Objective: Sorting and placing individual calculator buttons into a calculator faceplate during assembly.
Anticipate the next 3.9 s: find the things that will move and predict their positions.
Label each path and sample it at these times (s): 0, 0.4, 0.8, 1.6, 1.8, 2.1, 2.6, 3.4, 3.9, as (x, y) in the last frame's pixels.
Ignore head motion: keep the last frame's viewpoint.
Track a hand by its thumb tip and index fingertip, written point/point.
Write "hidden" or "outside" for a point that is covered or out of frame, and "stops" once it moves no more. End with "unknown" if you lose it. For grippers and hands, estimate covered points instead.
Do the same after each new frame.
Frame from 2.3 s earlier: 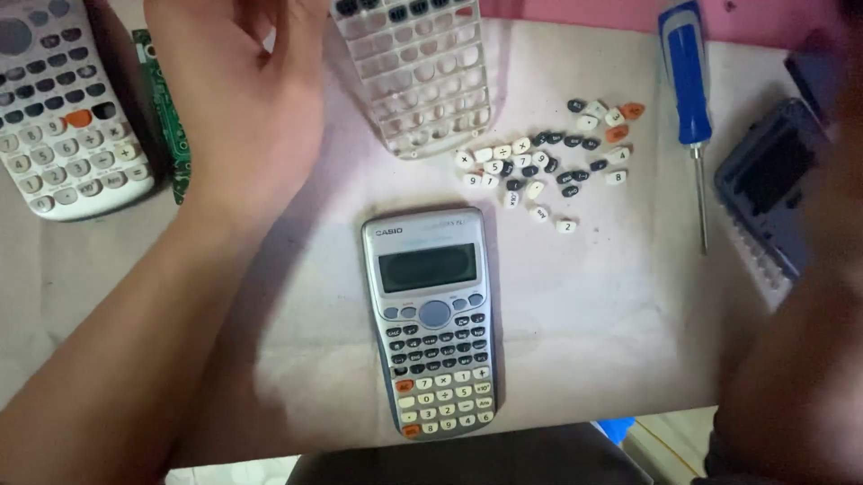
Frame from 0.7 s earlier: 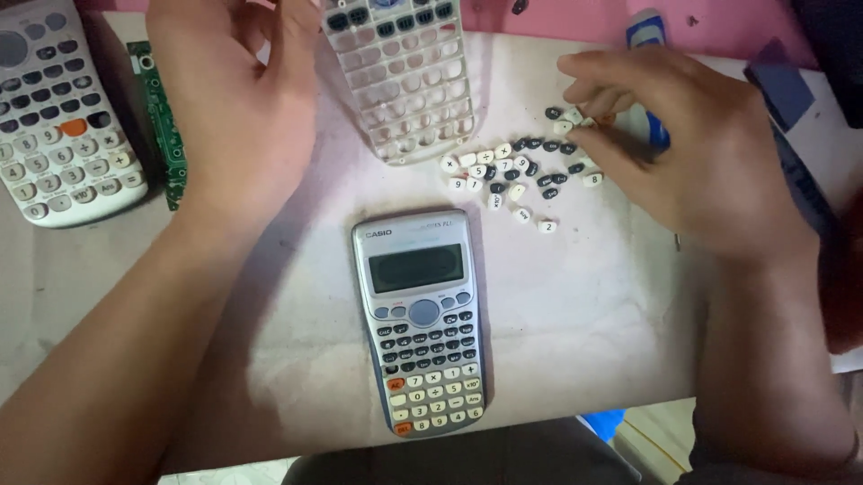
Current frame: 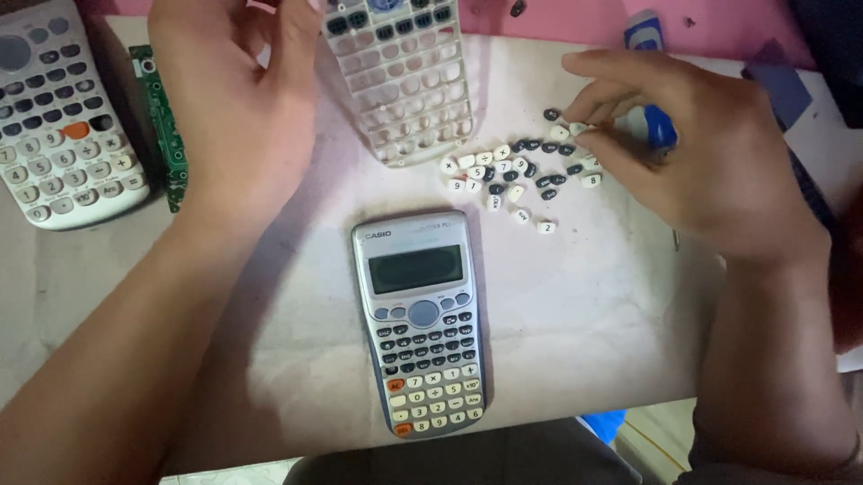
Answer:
left hand: outside/(312, 16) outside/(312, 5) outside/(285, 39) outside/(293, 30) outside outside outside/(305, 22) outside/(315, 8) outside/(302, 15)
right hand: (577, 140)/(570, 63) (601, 132)/(604, 63) (617, 131)/(605, 64) (604, 131)/(598, 70) (602, 127)/(594, 79) (621, 113)/(612, 61) (622, 120)/(599, 67) (595, 115)/(553, 87) (595, 121)/(542, 83)

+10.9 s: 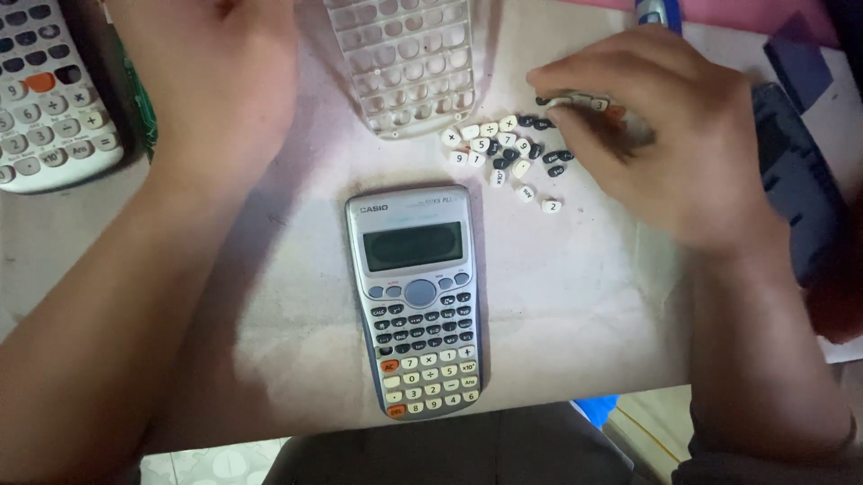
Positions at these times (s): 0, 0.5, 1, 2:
right hand: (553, 100)/(541, 80) (572, 90)/(545, 73) (553, 92)/(543, 65) (579, 89)/(551, 85)

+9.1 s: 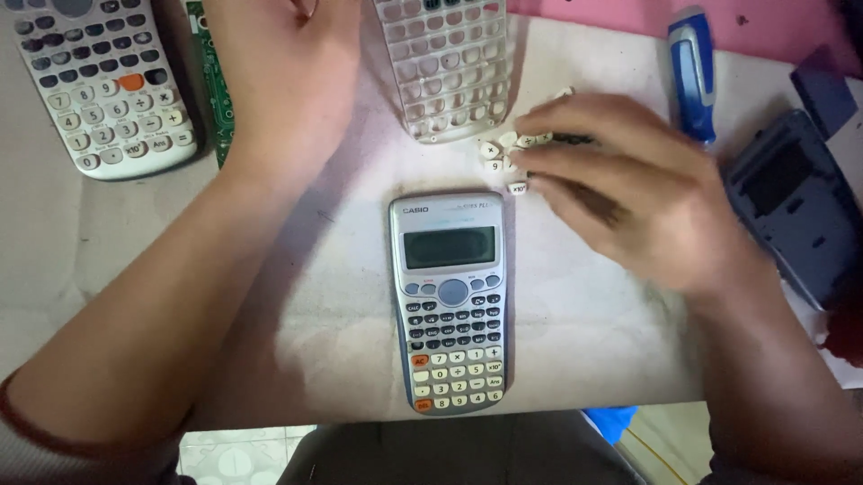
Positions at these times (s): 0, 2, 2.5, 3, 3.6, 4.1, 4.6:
right hand: (527, 189)/(518, 162) (598, 111)/(614, 31) (582, 119)/(581, 67) (542, 146)/(543, 120) (505, 205)/(509, 151) (507, 185)/(508, 151) (509, 173)/(505, 152)

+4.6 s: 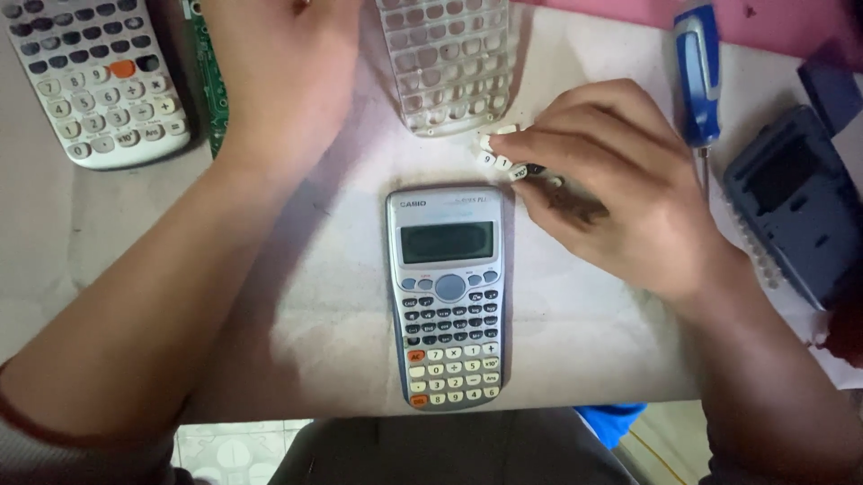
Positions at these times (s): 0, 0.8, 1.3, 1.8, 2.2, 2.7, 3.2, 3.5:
right hand: (507, 164)/(504, 142) (597, 172)/(576, 164) (630, 137)/(596, 153) (499, 165)/(501, 153) (547, 138)/(545, 123) (480, 172)/(473, 145) (484, 147)/(471, 131) (458, 133)/(443, 128)

